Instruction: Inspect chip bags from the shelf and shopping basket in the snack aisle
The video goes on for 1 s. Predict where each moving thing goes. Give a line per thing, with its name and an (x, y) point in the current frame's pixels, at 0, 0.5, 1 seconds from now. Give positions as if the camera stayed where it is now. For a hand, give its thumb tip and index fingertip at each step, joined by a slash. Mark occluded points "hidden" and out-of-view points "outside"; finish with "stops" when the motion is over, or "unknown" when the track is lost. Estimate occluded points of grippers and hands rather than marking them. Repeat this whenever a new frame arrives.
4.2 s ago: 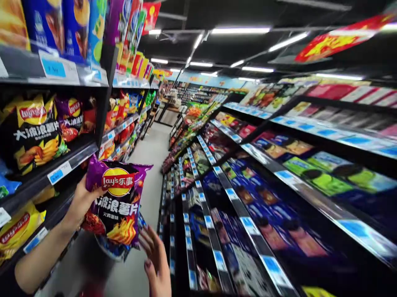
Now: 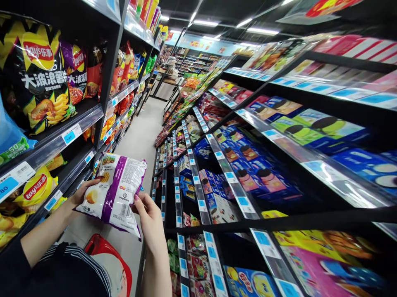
purple Lay's chip bag: (115, 191) (120, 207) (125, 194)
left hand: (100, 181)/(112, 184) (108, 194)/(118, 198) (104, 216)/(113, 210)
right hand: (134, 195)/(132, 202) (150, 175)/(139, 174) (160, 176)/(161, 178)

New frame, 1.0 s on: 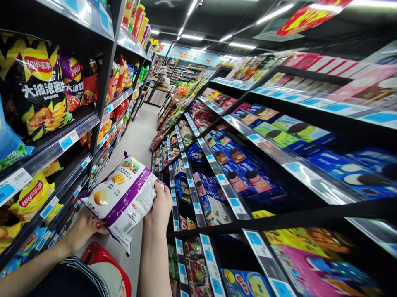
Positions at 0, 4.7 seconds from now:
purple Lay's chip bag: (122, 199) (118, 223)
left hand: (101, 221)/(110, 215) (98, 237)/(87, 242)
right hand: (155, 180)/(156, 182) (129, 179)/(131, 186)

